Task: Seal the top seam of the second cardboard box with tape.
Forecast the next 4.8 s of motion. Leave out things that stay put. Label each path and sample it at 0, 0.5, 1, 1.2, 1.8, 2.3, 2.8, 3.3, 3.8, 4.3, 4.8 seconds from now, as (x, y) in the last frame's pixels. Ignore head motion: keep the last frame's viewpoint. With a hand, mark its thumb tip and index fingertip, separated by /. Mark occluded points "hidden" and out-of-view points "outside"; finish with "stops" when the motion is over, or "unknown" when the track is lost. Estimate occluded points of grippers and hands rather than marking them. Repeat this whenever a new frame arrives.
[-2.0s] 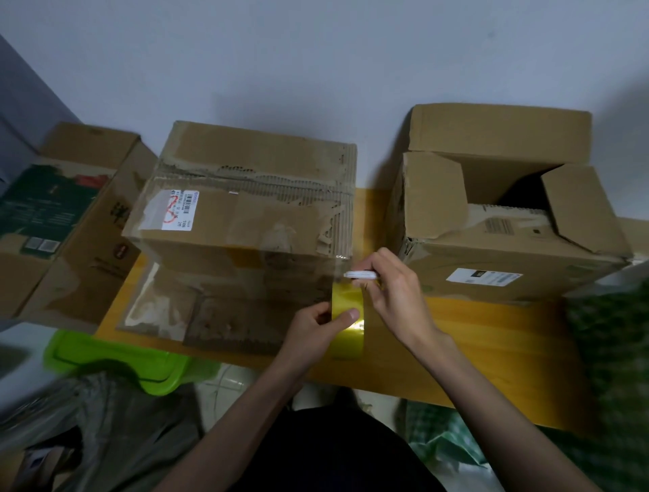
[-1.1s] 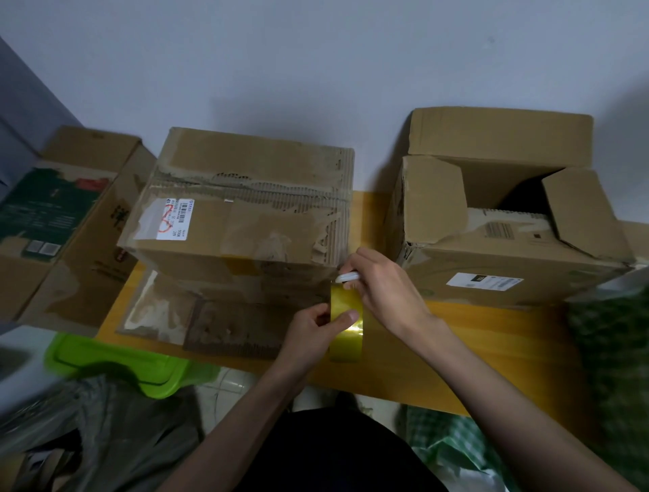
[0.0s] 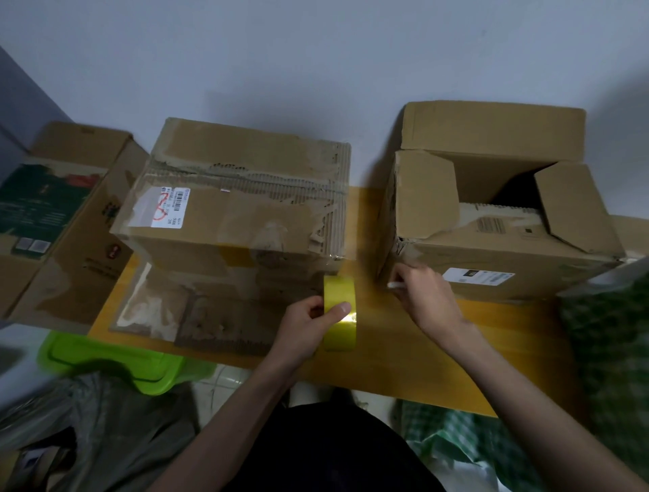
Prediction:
yellow tape roll: (340, 312) (338, 314) (339, 310) (338, 312) (348, 305) (382, 309) (381, 297) (378, 294) (370, 300) (371, 308) (370, 313)
small white box cutter: (396, 285) (401, 337) (379, 311) stops
left hand: (346, 303)/(348, 303) (346, 303)/(346, 303) (348, 301)/(345, 303) (347, 302)/(344, 306) (351, 308)/(347, 321) (393, 308)/(386, 272) (394, 291)/(383, 276) (383, 285)/(376, 270) (376, 284)/(372, 259) (358, 269)/(362, 262) (351, 274)/(352, 273)
right hand: (403, 288)/(398, 285) (403, 340)/(399, 335) (352, 268)/(338, 268) (338, 276)/(330, 272) (353, 301)/(348, 300) (382, 327)/(386, 323) (378, 320)/(384, 310) (369, 309)/(379, 308) (367, 313)/(369, 306) (366, 317)/(362, 307) (368, 324)/(359, 311)

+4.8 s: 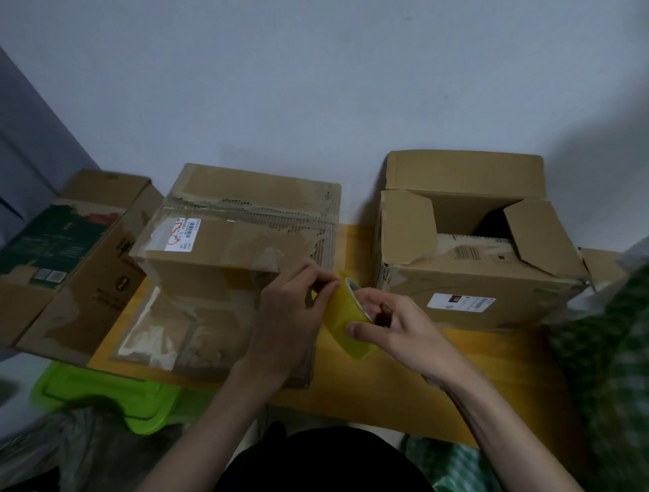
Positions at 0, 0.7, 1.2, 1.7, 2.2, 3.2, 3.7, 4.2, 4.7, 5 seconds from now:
yellow tape roll: (350, 317) (346, 331) (353, 340) (339, 333) (296, 318) (98, 206) (106, 191) (108, 197) (96, 197) (76, 227)
left hand: (334, 283)/(334, 282) (322, 296)/(327, 297) (326, 311)/(325, 292) (309, 296)/(311, 299) (258, 287)/(252, 282) (178, 155)/(180, 145) (186, 161)/(189, 154) (184, 162)/(187, 152) (170, 184)/(187, 175) (167, 184)/(185, 175)
right hand: (347, 326)/(340, 314) (339, 339)/(335, 332) (350, 341)/(338, 333) (328, 328)/(328, 330) (270, 280)/(298, 308) (101, 186)/(87, 196) (109, 165)/(100, 178) (105, 168)/(105, 183) (95, 185)/(86, 188) (78, 203)/(64, 215)

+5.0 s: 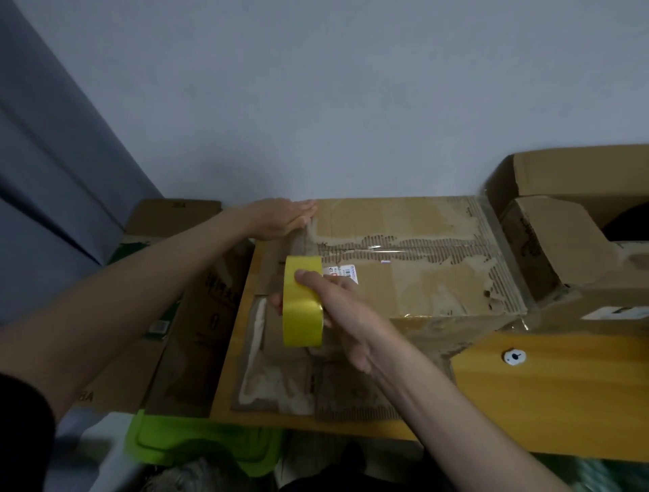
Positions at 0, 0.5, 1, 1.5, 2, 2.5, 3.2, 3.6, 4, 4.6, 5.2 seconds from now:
yellow tape roll: (303, 301) (308, 365) (304, 372) (313, 380) (329, 353) (326, 357) (327, 360) stops
small white box cutter: (514, 357) (514, 357) (514, 357) (514, 357) (514, 357) (514, 357) (516, 355) (498, 371) (480, 388) (374, 321) (340, 326)
left hand: (304, 219)/(313, 205) (312, 228)/(317, 207) (316, 247)/(316, 208) (327, 280)/(319, 235) (355, 302)/(333, 237) (358, 299)/(335, 235) (369, 280)/(334, 234) (368, 279)/(333, 233) (366, 275)/(335, 234) (334, 263)/(333, 240) (329, 353)/(339, 354)
right hand: (296, 272)/(281, 287) (301, 322)/(289, 344) (302, 337)/(289, 354) (308, 353)/(297, 361) (322, 333)/(317, 337) (359, 331)/(346, 350) (510, 377)/(507, 363) (506, 368)/(503, 366) (479, 391)/(483, 386) (374, 321)/(362, 308) (339, 323)/(337, 323)

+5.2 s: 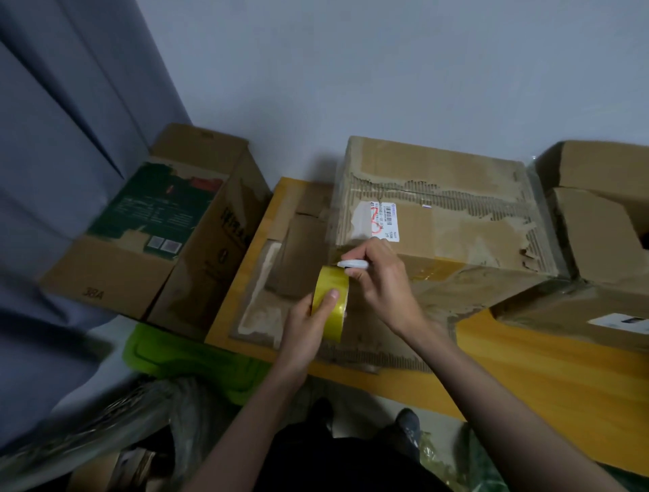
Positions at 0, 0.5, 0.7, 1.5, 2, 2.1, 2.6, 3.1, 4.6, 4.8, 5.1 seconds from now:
yellow tape roll: (331, 303) (339, 306) (338, 308) (349, 310) (363, 313) (363, 313) (367, 315) (366, 315) (467, 348) (505, 347) (550, 348)
small white box cutter: (353, 264) (347, 262) (345, 263) (365, 266) (397, 269) (415, 272) (487, 377) stops
left hand: (335, 290)/(344, 295) (346, 291)/(351, 298) (345, 293)/(350, 299) (353, 291)/(361, 300) (369, 296)/(374, 306) (369, 298)/(375, 307) (374, 301)/(380, 305) (375, 302)/(381, 303) (469, 325)/(460, 312) (510, 324)/(499, 311) (546, 331)/(542, 318)
right hand: (350, 264)/(349, 263) (345, 262)/(342, 261) (345, 268)/(336, 260) (371, 272)/(354, 261) (401, 275)/(388, 267) (418, 278)/(408, 270) (482, 376)/(485, 374) (457, 322)/(450, 319) (466, 320)/(459, 309) (499, 322)/(498, 312) (543, 328)/(553, 321)

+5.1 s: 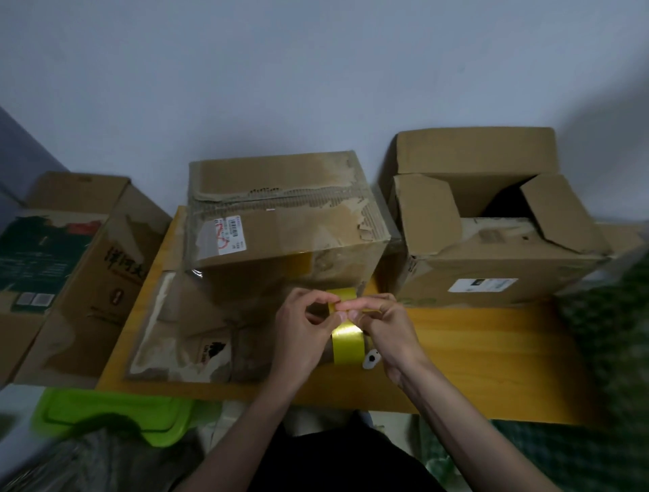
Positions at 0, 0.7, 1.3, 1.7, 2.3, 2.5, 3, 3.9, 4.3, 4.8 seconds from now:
yellow tape roll: (347, 328) (365, 307) (398, 317) (412, 340) (423, 340) (423, 343) (424, 349) stops
left hand: (345, 312)/(340, 301) (364, 276)/(365, 277) (401, 271)/(397, 270) (405, 311)/(382, 300) (366, 246)/(371, 230) (390, 230)/(384, 225) (381, 234)/(381, 218) (359, 154)/(355, 157) (357, 161)/(363, 165) (371, 189)/(359, 199)
right hand: (345, 310)/(337, 304) (373, 306)/(390, 257) (420, 299)/(424, 299) (429, 325)/(436, 306) (421, 345)/(414, 337) (409, 305)/(406, 301) (392, 232)/(401, 239) (386, 238)/(395, 242) (381, 248)/(375, 243) (369, 246)/(372, 248)

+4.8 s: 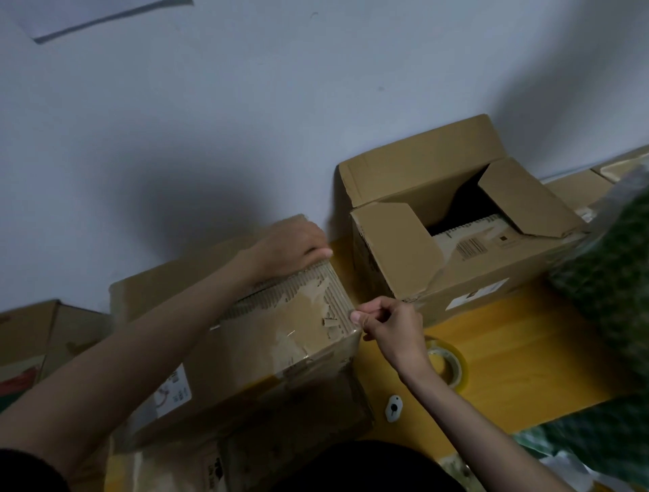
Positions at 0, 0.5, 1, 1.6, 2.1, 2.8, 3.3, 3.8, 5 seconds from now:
left hand: (332, 246)/(322, 256) (323, 250)/(312, 244) (326, 236)/(320, 243) (319, 340)/(307, 296) (114, 439)/(110, 428) (116, 452)/(98, 453) (106, 460)/(92, 452) (123, 398)/(81, 376) (112, 284)/(124, 286)
right hand: (353, 313)/(356, 315) (344, 319)/(352, 324) (343, 325)/(356, 323) (339, 324)/(339, 311) (200, 402)/(194, 384) (224, 396)/(215, 376) (225, 396)/(213, 378) (223, 397)/(213, 380) (217, 358)/(222, 311)

